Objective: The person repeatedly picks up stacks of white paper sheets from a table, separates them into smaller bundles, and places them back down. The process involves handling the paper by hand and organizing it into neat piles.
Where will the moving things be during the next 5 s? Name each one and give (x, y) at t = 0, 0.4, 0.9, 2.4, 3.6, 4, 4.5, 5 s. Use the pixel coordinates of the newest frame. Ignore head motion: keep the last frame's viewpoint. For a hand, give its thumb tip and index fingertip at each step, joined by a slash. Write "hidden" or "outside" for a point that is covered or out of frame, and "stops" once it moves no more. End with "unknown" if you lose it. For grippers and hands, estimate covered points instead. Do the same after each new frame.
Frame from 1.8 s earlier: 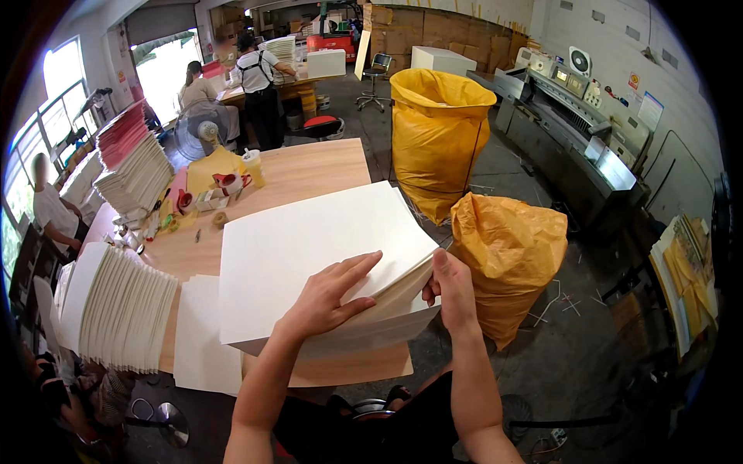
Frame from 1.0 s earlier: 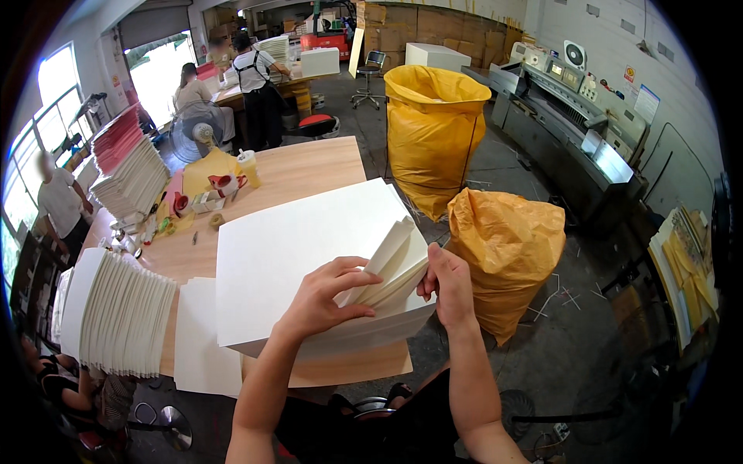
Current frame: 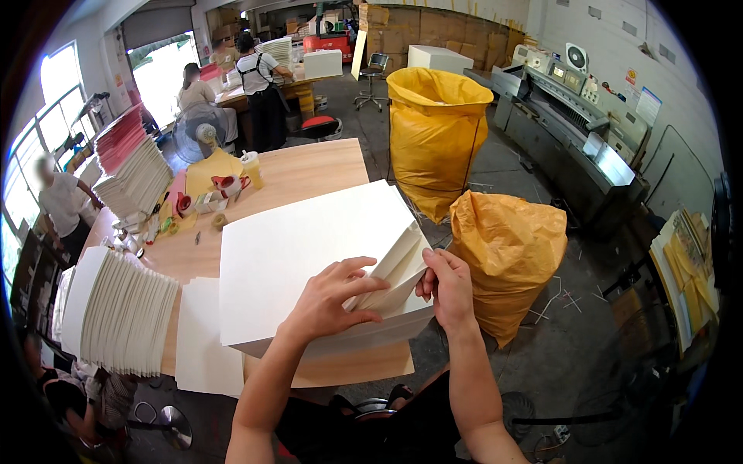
left hand: (377, 308)/(384, 285) (373, 313)/(393, 285) (376, 304)/(390, 271) (383, 307)/(388, 286) (377, 307)/(389, 280) (376, 298)/(390, 275) (377, 310)/(388, 281) (363, 314)/(381, 277)
right hand: (428, 248)/(432, 276) (384, 326)/(386, 305) (434, 298)/(443, 302) (426, 253)/(429, 278) (436, 254)/(428, 282) (436, 261)/(435, 286) (446, 261)/(444, 285) (374, 333)/(377, 301)

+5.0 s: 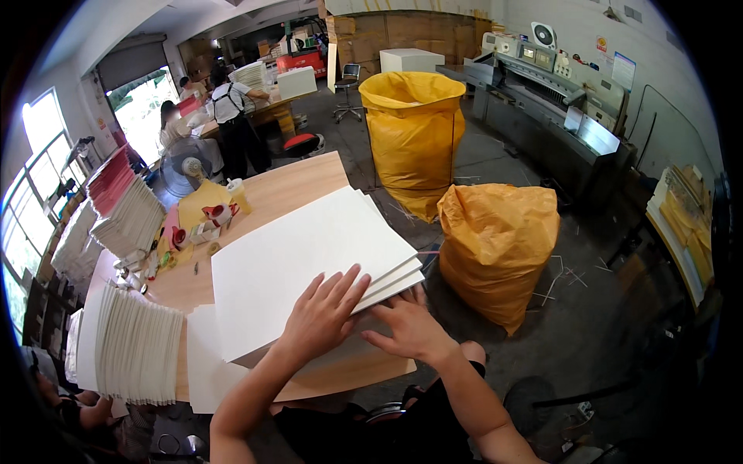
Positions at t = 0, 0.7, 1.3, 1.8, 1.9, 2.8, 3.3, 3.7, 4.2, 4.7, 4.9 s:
bundle of white paper sheets: (308, 264) (321, 289) (219, 329) (226, 357) (228, 357) (207, 359) stops
left hand: (352, 318)/(363, 280) (251, 386)/(240, 377) (214, 419)/(209, 403) (234, 404)/(234, 395) (237, 402)/(239, 395) (227, 339)/(228, 322) (348, 302)/(351, 292) (359, 320)/(353, 286) (353, 312)/(353, 282) (360, 320)/(355, 293) (356, 309)/(352, 285)
right hand: (364, 335)/(364, 304) (371, 329)/(372, 309) (372, 324)/(380, 296) (376, 322)/(383, 292) (377, 322)/(384, 292) (438, 280)/(433, 283) (399, 274)/(421, 286) (394, 258)/(404, 278) (397, 252)/(406, 275) (401, 250)/(407, 273) (393, 257)/(406, 277)

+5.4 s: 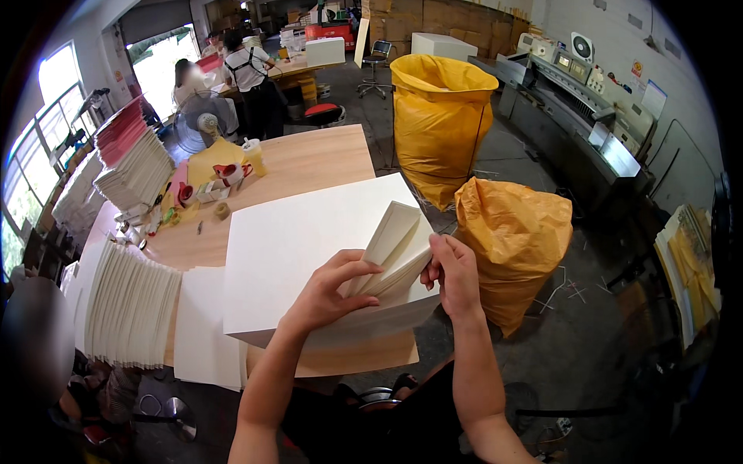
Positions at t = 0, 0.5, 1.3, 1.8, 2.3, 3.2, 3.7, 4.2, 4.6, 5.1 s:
left hand: (376, 299)/(379, 269) (377, 302)/(382, 273) (378, 296)/(391, 267) (376, 286)/(390, 272) (382, 301)/(389, 272) (378, 288)/(389, 268) (376, 284)/(387, 263) (380, 300)/(388, 271) (380, 298)/(395, 259) (379, 283)/(399, 259)
right hand: (430, 237)/(434, 262) (439, 247)/(443, 270) (433, 291)/(441, 290) (427, 247)/(432, 269) (430, 245)/(429, 266) (430, 242)/(433, 266) (429, 242)/(430, 270) (427, 275)/(436, 282) (389, 310)/(387, 289) (428, 269)/(446, 281)

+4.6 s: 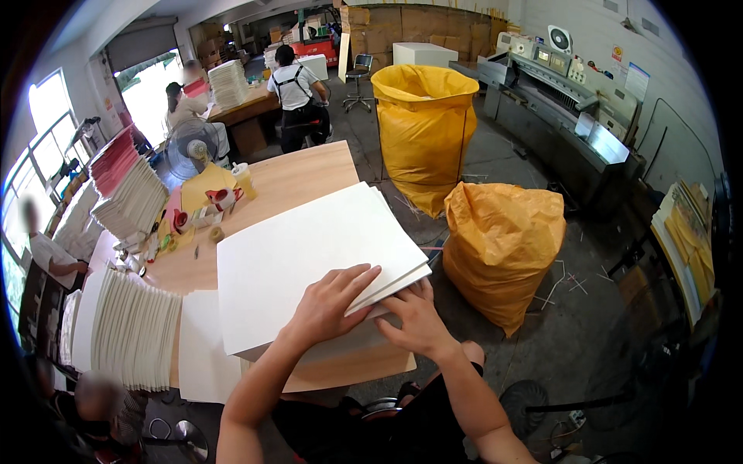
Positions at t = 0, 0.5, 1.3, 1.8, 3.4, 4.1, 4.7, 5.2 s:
bundle of white paper sheets: (317, 260) (306, 261) (307, 258) (309, 258) (312, 259) (305, 264) (308, 292) (301, 294)
left hand: (369, 309)/(379, 270) (366, 295)/(382, 270) (374, 309)/(380, 281) (376, 306)/(380, 283) (374, 312)/(384, 283) (311, 324)/(316, 289) (292, 377)/(277, 363) (291, 366)/(293, 347)
right hand: (379, 320)/(376, 300) (413, 278)/(432, 287) (415, 254)/(419, 277) (410, 253)/(416, 277) (385, 318)/(389, 298) (371, 337)/(378, 306) (390, 310)/(395, 285) (392, 315)/(402, 284)

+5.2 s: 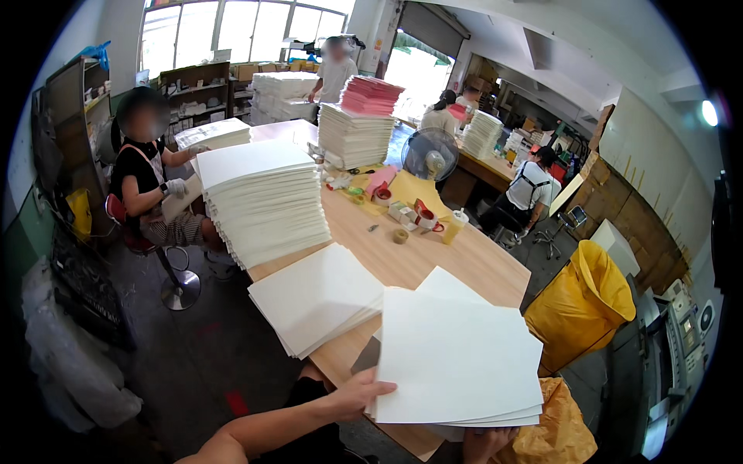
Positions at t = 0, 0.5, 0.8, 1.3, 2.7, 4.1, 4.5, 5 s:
bundle of white paper sheets: (459, 356) (327, 255) (317, 296) (314, 294) (324, 294) stops
left hand: (392, 385)/(399, 374) (270, 307)/(276, 293) (282, 326)/(285, 318) (278, 327)/(276, 322) (478, 394)/(481, 392) (472, 400)/(493, 384) (470, 407)/(488, 390) (475, 399)/(492, 388)
right hand: (469, 418)/(494, 407) (469, 417)/(496, 405) (470, 418)/(497, 406) (490, 424)/(514, 412) (511, 424)/(514, 408) (540, 393)/(526, 409) stops

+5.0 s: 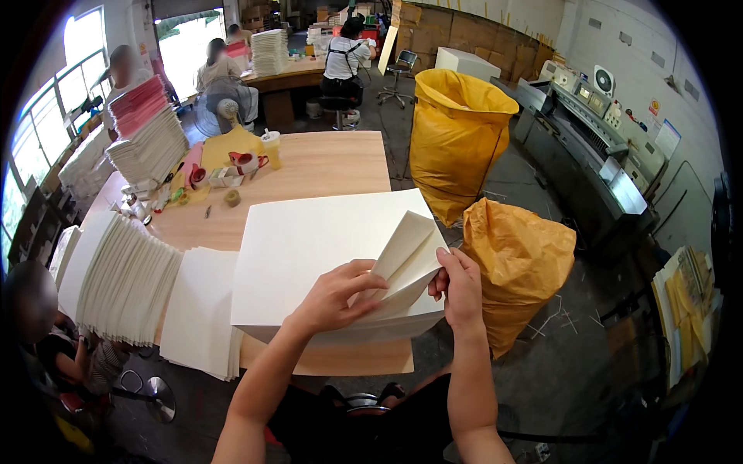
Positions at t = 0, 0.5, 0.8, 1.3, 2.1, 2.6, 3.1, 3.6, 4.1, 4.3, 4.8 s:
left hand: (380, 303)/(386, 281) (381, 306)/(388, 282) (381, 309)/(387, 282) (379, 311)/(397, 279) (377, 288)/(394, 281) (383, 313)/(391, 285) (385, 306)/(394, 284) (378, 307)/(393, 280) (383, 308)/(396, 278) (383, 310)/(396, 281) (379, 315)/(409, 290)
right hand: (438, 250)/(439, 272) (438, 250)/(440, 273) (457, 264)/(457, 285) (386, 325)/(387, 301) (436, 265)/(442, 285) (441, 258)/(436, 275) (440, 256)/(439, 275) (442, 257)/(441, 276) (443, 258)/(443, 281) (446, 259)/(444, 281) (388, 325)/(391, 303)

